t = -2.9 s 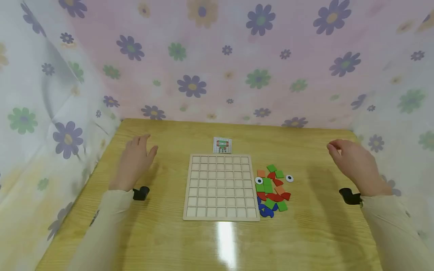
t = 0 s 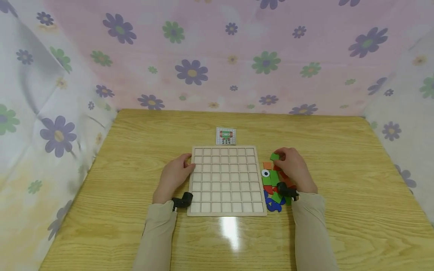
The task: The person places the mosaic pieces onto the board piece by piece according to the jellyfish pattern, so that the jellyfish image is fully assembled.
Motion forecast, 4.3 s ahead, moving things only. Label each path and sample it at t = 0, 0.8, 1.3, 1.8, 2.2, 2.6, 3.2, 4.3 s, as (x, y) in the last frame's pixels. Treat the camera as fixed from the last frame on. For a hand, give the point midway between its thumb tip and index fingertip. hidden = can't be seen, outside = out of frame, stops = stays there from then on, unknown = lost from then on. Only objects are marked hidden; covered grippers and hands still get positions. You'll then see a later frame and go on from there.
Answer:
green square tile: (275, 157) (266, 148) (236, 147) (219, 152) (215, 157) (215, 159) stops
right hand: (279, 159) (269, 147) (240, 146) (224, 151) (219, 155) (219, 157) (219, 158) (237, 164)

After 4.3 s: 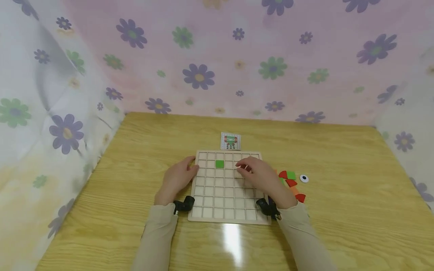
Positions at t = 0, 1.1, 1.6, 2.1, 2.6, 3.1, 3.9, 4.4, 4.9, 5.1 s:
green square tile: (291, 175) (291, 175) (291, 175) (290, 172) (288, 170) (287, 166) (275, 164) (255, 163) (243, 159) (236, 159)
right hand: (240, 169) (290, 167) (296, 173) (292, 173) (291, 172) (291, 166) (277, 162) (259, 160) (246, 157) (240, 158)

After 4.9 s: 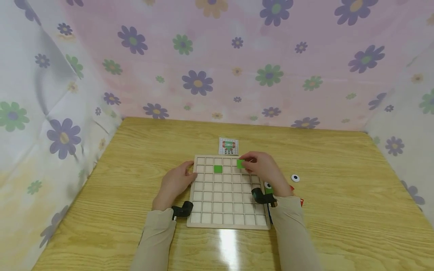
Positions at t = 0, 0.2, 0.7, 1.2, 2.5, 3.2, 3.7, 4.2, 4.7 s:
green square tile: (241, 163) (234, 163) (229, 166) (227, 168) stops
right hand: (244, 162) (238, 162) (234, 164) (231, 166) (238, 161) (258, 167) (269, 173) (278, 182) (281, 185)

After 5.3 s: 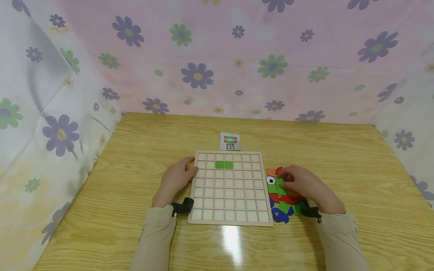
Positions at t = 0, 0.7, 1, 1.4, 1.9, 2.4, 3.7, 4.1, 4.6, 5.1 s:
green square tile: (279, 181) (280, 182) (280, 183) (279, 179) (272, 172) (258, 168) (242, 163) (239, 164) stops
right hand: (283, 182) (282, 183) (283, 182) (283, 178) (276, 171) (262, 166) (246, 162) (243, 163) (242, 165) (242, 167)

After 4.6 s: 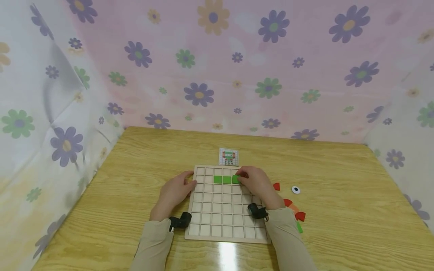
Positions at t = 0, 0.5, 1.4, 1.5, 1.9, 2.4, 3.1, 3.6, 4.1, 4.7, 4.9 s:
red quarter-circle tile: (277, 187) (277, 187) (277, 187) (277, 187) (277, 187) (277, 187) (276, 186) (276, 184) (276, 182) (265, 179) (259, 179)
right hand: (240, 178) (240, 181) (243, 177) (244, 176) (252, 174) (269, 176) (280, 184) (280, 186) (280, 182) (269, 179) (264, 178)

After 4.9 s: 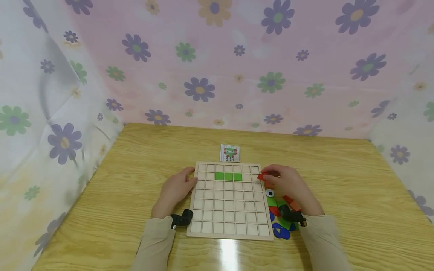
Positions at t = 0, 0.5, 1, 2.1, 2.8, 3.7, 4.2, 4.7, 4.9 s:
red quarter-circle tile: (262, 176) (244, 174) (224, 170) (210, 174) stops
right hand: (266, 175) (248, 173) (229, 168) (213, 173) (214, 171) (213, 172) (223, 179) (243, 182) (254, 182)

